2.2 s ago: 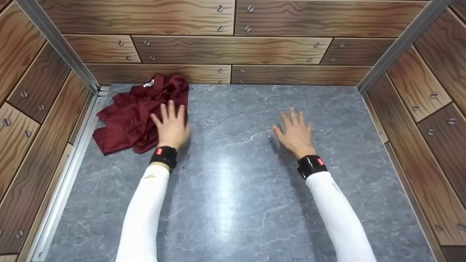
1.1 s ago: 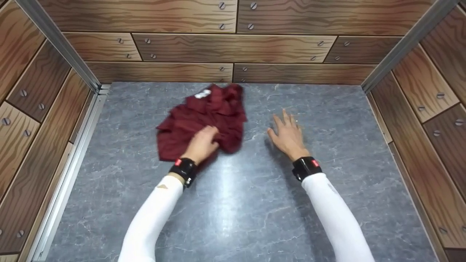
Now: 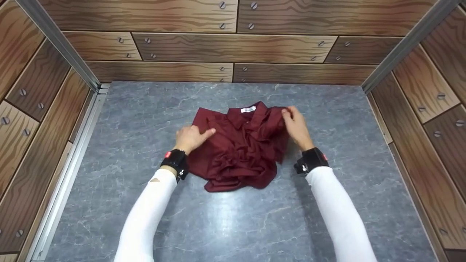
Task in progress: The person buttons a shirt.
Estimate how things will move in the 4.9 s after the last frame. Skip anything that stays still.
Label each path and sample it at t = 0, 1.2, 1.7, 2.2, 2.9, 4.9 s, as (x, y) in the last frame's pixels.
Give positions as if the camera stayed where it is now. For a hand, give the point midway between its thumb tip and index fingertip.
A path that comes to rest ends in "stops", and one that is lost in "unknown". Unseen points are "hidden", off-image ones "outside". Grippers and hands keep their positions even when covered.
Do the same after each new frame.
left hand: (215, 136) (201, 134) (184, 127) (189, 127) (171, 122) (215, 140)
right hand: (288, 117) (316, 124) (319, 133) (318, 122) (318, 135) unknown

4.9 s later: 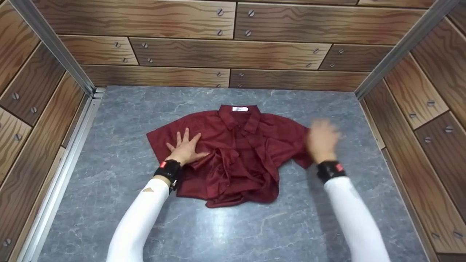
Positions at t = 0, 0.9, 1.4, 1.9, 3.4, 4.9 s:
maroon short-sleeved shirt: (232, 154) (235, 145) (234, 137) (234, 138) (243, 147) (241, 157)
left hand: (211, 145) (223, 146) (217, 141) (211, 165) (209, 154) (220, 142)

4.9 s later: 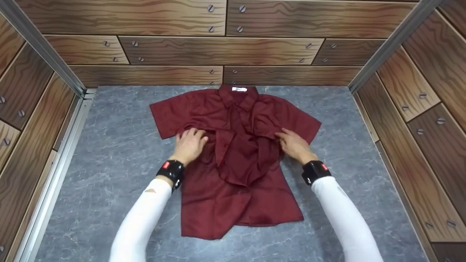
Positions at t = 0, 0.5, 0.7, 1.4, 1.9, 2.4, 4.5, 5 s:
left hand: (215, 141) (219, 144) (222, 143) (241, 141) (208, 133) (190, 127) (209, 153) (241, 161)
right hand: (284, 138) (285, 128) (273, 131) (262, 122) (294, 125) (308, 128) (258, 167) (258, 156)

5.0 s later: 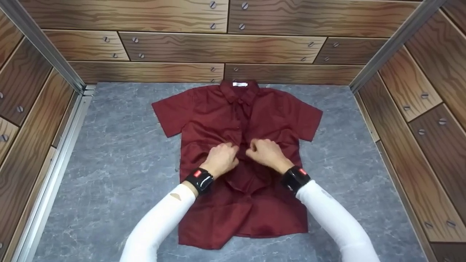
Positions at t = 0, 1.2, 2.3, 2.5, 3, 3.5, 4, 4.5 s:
left hand: (242, 159) (252, 150) (249, 162) (239, 160) unknown
right hand: (258, 154) (253, 115) (256, 137) (260, 141) (256, 138) (299, 144) (298, 154) (297, 151)

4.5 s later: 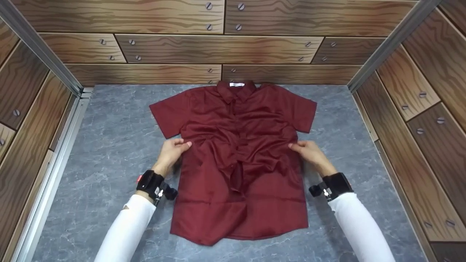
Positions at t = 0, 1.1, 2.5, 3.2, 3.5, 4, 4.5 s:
maroon short-sleeved shirt: (238, 154) (240, 142) hidden (238, 155) (238, 157) (238, 162) (238, 162)

